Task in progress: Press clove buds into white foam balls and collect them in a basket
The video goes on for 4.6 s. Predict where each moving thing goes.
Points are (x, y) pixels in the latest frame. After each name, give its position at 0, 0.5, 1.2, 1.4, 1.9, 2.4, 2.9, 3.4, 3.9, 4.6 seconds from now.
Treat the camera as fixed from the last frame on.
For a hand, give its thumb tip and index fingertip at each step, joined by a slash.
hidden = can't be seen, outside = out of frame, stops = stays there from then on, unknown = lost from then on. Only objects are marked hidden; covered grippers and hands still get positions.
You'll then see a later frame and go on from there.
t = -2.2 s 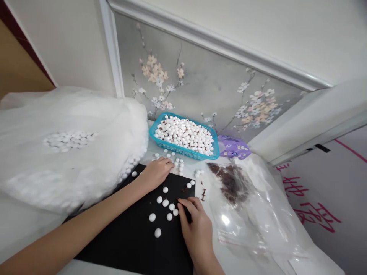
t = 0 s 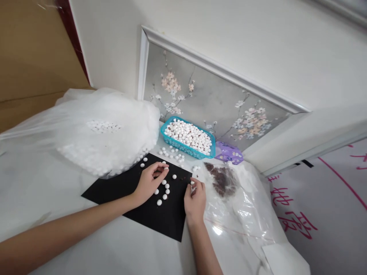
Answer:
white foam ball: (166, 168) (167, 170) (177, 185) (177, 185) (176, 184) (176, 185) (177, 186) (158, 179) stops
left hand: (168, 170)/(168, 168) (170, 172)/(171, 169) (179, 187)/(179, 185) (177, 187)/(178, 185) (177, 187)/(175, 186) (177, 187)/(176, 187) (177, 186)/(176, 187) (158, 173)/(159, 174) (142, 160)/(144, 161) (162, 164)/(162, 163)
right hand: (190, 184)/(189, 178) (185, 184)/(180, 180) (187, 188)/(184, 185) (187, 188)/(185, 186) (180, 191)/(181, 184) (179, 190)/(179, 185) (179, 190)/(177, 185) (196, 188)/(194, 188) (195, 185)/(192, 186) (189, 185)/(185, 182)

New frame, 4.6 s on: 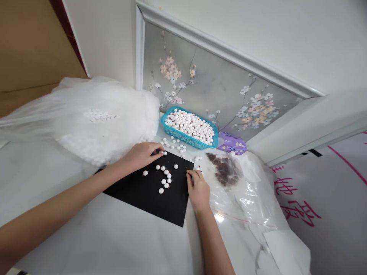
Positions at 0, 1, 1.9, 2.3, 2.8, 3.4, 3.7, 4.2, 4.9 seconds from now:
white foam ball: hidden (147, 157) (176, 178) (175, 179) (173, 177) (145, 167) hidden hidden hidden
left hand: (162, 153)/(161, 152) (148, 158)/(148, 157) (176, 179)/(176, 178) (175, 179)/(176, 179) (173, 177)/(175, 179) (147, 167)/(145, 168) (150, 160)/(149, 162) (155, 162)/(152, 165) (152, 159)/(151, 162)
right hand: (190, 174)/(186, 171) (190, 174)/(189, 173) (182, 179)/(179, 177) (181, 181)/(178, 178) (176, 182)/(175, 178) (180, 180)/(180, 174) (181, 180)/(180, 174) (176, 184)/(172, 178) (183, 181)/(179, 177)

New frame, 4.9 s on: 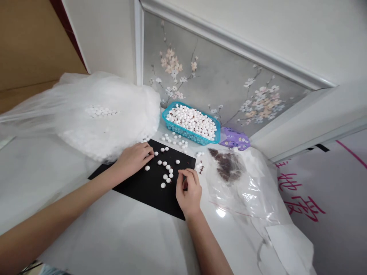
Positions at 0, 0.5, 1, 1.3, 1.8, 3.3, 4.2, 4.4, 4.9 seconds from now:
white foam ball: hidden (197, 166) (188, 167) (175, 171) (174, 174) (178, 176) (176, 173) stops
left hand: (153, 154)/(152, 157) (167, 165)/(162, 166) (176, 175)/(173, 173) (177, 174)/(172, 173) (176, 172)/(172, 175) (178, 174)/(180, 175) (176, 173)/(178, 173) stops
right hand: (184, 176)/(180, 172) (198, 168)/(199, 168) (188, 171)/(188, 167) (176, 177)/(177, 175) (177, 180)/(175, 175) (185, 178)/(182, 173) (176, 179)/(178, 175) (176, 178)/(177, 174) (174, 177)/(174, 179)

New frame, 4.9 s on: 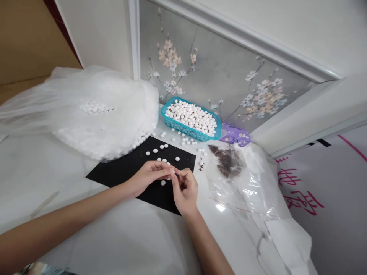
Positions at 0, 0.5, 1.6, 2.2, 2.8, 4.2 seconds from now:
white foam ball: (173, 170) (165, 155) hidden hidden hidden hidden
white foam ball: hidden hidden hidden (203, 161) (190, 164) (188, 165)
left hand: (173, 170)/(175, 171) (168, 157)/(170, 152) (175, 161)/(178, 156) (204, 162)/(204, 162) (191, 165)/(190, 163) (189, 167)/(188, 164)
right hand: (174, 175)/(174, 177) (191, 164)/(191, 157) (209, 162)/(209, 163) (216, 163)/(218, 163) (195, 169)/(196, 168) (191, 173)/(190, 175)

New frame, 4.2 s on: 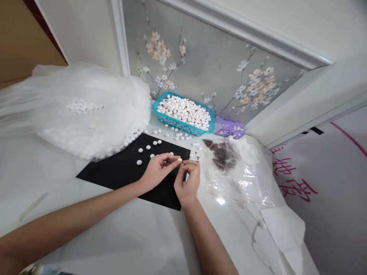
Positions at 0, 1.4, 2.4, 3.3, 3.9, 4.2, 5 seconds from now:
right hand: (183, 168)/(182, 170) (189, 160)/(193, 161) (184, 165)/(189, 169) (180, 166)/(183, 174) stops

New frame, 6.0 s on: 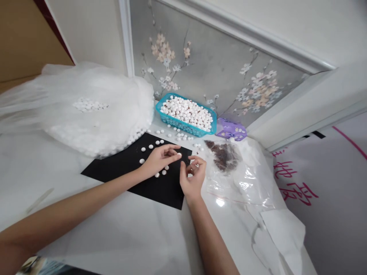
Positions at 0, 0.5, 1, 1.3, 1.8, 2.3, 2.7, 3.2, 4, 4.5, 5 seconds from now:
white foam ball: (179, 155) (149, 153) hidden hidden hidden hidden hidden hidden hidden hidden hidden
white foam ball: hidden hidden (191, 158) (185, 159) (179, 162) (176, 164) (171, 165) (173, 164) stops
white foam ball: hidden (154, 165) (154, 165) (154, 165) (154, 165) (154, 165) (154, 165) (153, 167) (153, 171) (151, 164) (150, 172)
left hand: (181, 156)/(181, 151) (152, 155)/(148, 154) (147, 163)/(142, 163) (148, 162)/(148, 157) (148, 165)/(144, 161) (143, 171)/(139, 169) (139, 169)/(143, 163) (153, 169)/(154, 167) (150, 174)/(154, 172) (148, 171)/(151, 166) (147, 179)/(152, 174)
right hand: (185, 163)/(192, 165) (192, 159)/(193, 153) (193, 160)/(191, 158) (186, 161)/(184, 159) (179, 164)/(176, 162) (177, 165)/(175, 162) (174, 166)/(175, 157) (175, 165)/(175, 158) (228, 190)/(225, 199) (236, 175)/(238, 170) (211, 135)/(215, 134)

